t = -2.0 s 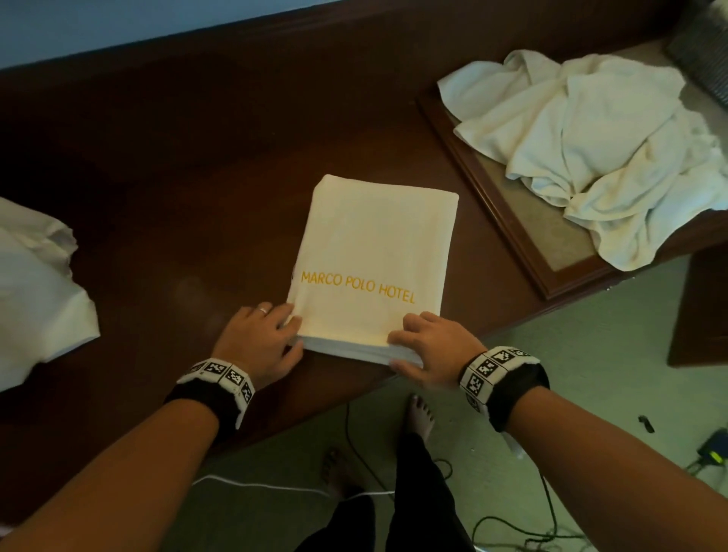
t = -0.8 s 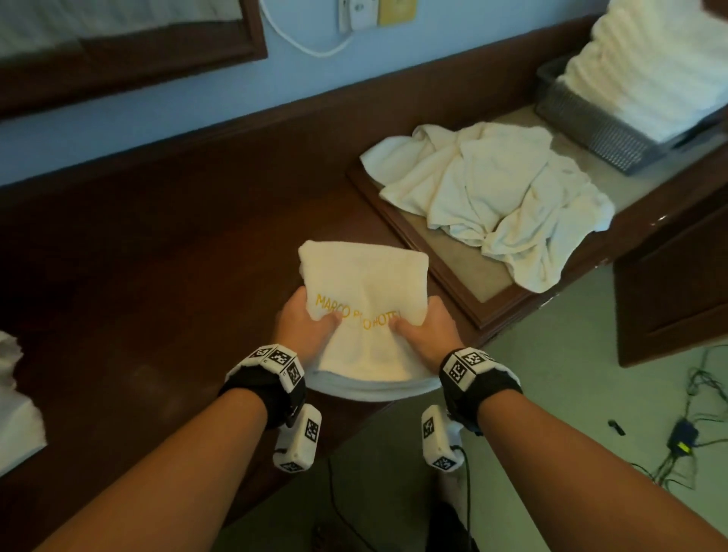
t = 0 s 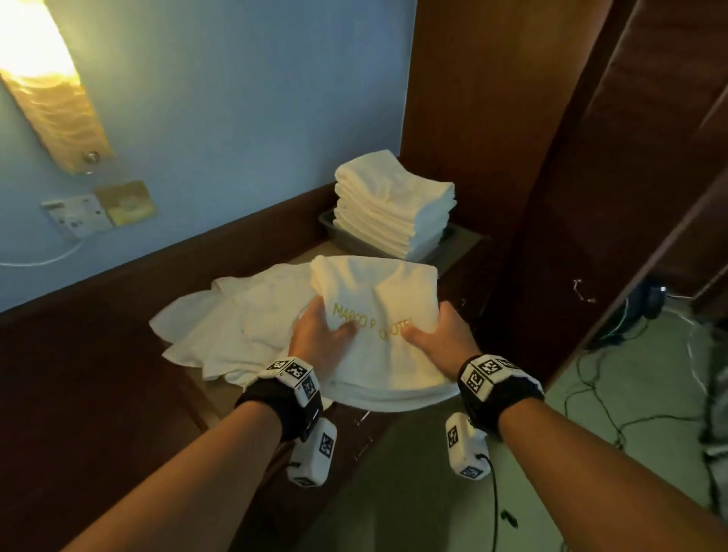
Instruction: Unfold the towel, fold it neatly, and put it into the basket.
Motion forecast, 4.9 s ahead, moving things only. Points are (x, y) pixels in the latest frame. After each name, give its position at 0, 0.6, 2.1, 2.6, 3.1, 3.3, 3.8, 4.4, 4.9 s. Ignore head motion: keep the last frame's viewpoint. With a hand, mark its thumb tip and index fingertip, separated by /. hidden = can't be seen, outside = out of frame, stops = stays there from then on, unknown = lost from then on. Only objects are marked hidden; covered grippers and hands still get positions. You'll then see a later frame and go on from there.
folded white towel with gold lettering: (375, 324) (434, 231) (400, 161) (410, 167) (399, 178) (393, 183) (399, 172) stops
left hand: (356, 319)/(342, 299) (419, 224)/(405, 217) (398, 170)/(385, 168) (397, 161)/(371, 151) (383, 171)/(365, 154) (382, 173)/(361, 160) (398, 174)/(384, 161) (422, 187)/(400, 176) (408, 196)/(390, 189)
right hand: (402, 328)/(426, 318) (457, 232)/(475, 225) (421, 149)/(416, 149) (430, 164)/(413, 139) (411, 164)/(388, 154) (406, 176)/(390, 160) (423, 171)/(410, 161) (430, 193)/(415, 176) (424, 185)/(417, 175)

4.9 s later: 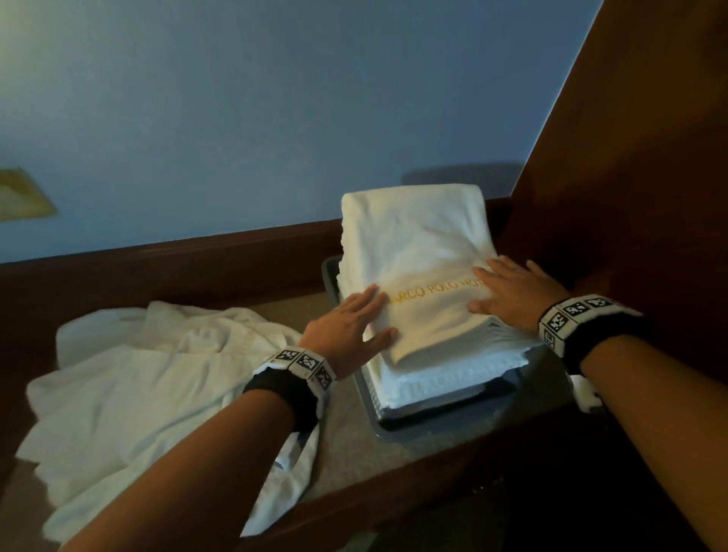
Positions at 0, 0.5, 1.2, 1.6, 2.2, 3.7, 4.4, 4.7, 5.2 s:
large loose white towel: (176, 393) (176, 393) (198, 431) (205, 430) outside outside hidden hidden hidden
left hand: (398, 329)/(387, 290) (138, 432)/(137, 419) (208, 377)/(216, 352) (209, 351)/(209, 354) outside unknown
right hand: (469, 301)/(476, 268) (343, 336)/(361, 329) (256, 380)/(257, 351) (269, 355)/(270, 355) outside outside unknown

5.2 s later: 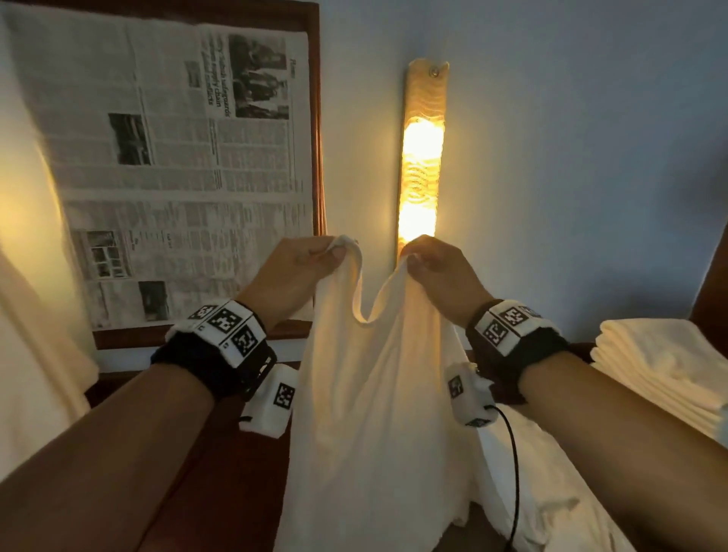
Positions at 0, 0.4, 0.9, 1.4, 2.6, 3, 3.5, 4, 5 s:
large loose white towel: (381, 421) (445, 397) (434, 399) (389, 429) outside outside outside (414, 514) outside
left hand: (344, 246)/(359, 254) (426, 243)/(419, 269) (394, 229)/(387, 256) (353, 257)/(372, 266) (331, 341)/(355, 357) (367, 251)/(387, 289) (400, 298)/(424, 330) (330, 250)/(353, 266) (33, 263)/(57, 293)
right hand: (411, 255)/(401, 260) (428, 239)/(430, 251) (470, 342)/(472, 356) (377, 247)/(373, 255) (377, 320)/(383, 334) (475, 405)/(490, 430) (440, 288)/(432, 299) (450, 406)/(480, 421) (191, 446)/(235, 425)

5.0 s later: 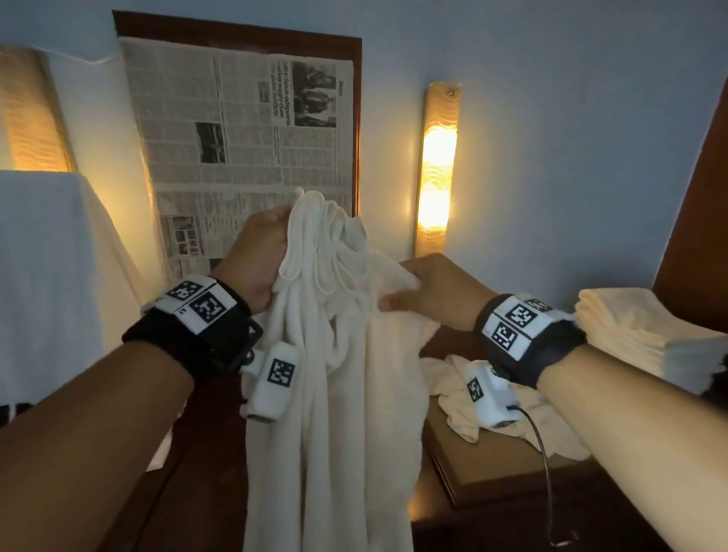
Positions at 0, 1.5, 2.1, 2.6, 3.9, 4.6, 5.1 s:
large loose white towel: (338, 381) (338, 244) (340, 280) (397, 315) (501, 400) (512, 381) (481, 406)
left hand: (316, 211)/(333, 224) outside/(312, 18) (329, 79)/(346, 94) (412, 159)/(397, 175) (506, 239)/(510, 261) (506, 192)/(517, 209) (442, 203)/(442, 226)
right hand: (377, 302)/(389, 299) outside (328, 64)/(336, 51) (400, 124)/(409, 113) (520, 264)/(511, 269) (533, 227)/(522, 232) (528, 404)/(533, 415)

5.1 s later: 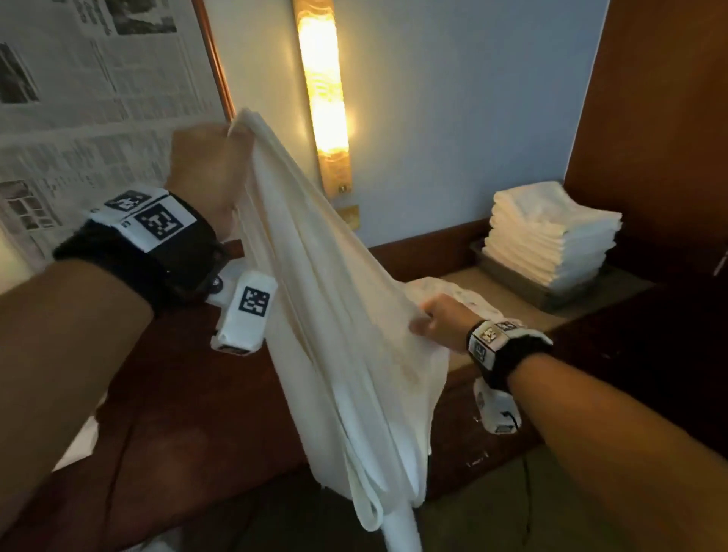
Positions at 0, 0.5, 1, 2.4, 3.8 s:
large loose white towel: (347, 336) (300, 386) (218, 427) (201, 347) (196, 264)
left hand: (243, 110)/(251, 142) (258, 183)/(261, 211) (228, 212)/(228, 244) (181, 161)/(197, 183) (155, 226)/(153, 250)
right hand: (411, 320)/(417, 329) (426, 340)/(428, 347) (228, 267)/(249, 251) (185, 160)/(190, 177) outside

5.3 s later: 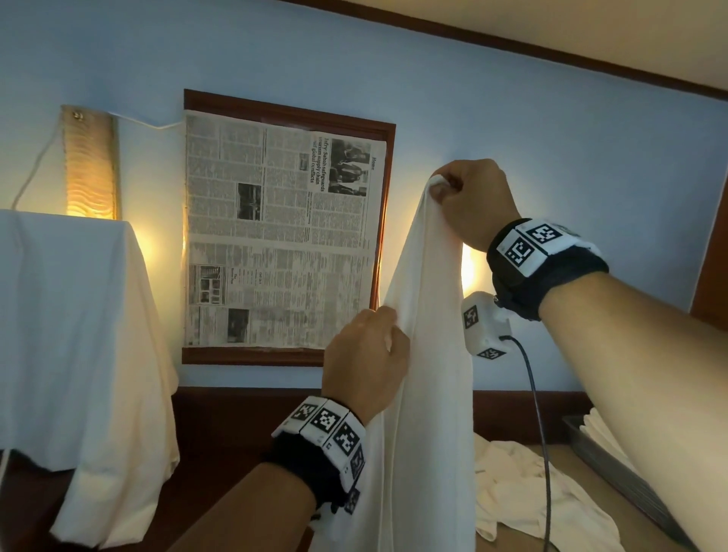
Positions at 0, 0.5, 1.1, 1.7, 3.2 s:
large loose white towel: (427, 387) (414, 381) (418, 390) (409, 447) (247, 483)
left hand: (397, 325)/(397, 325) (395, 307)/(386, 327) (359, 352)/(362, 344) (346, 338)/(343, 363) (66, 358)/(77, 366)
right hand: (444, 177)/(432, 181) (449, 188)/(438, 193) (476, 204)/(458, 207) (459, 243)/(450, 242) (371, 301)/(367, 301)

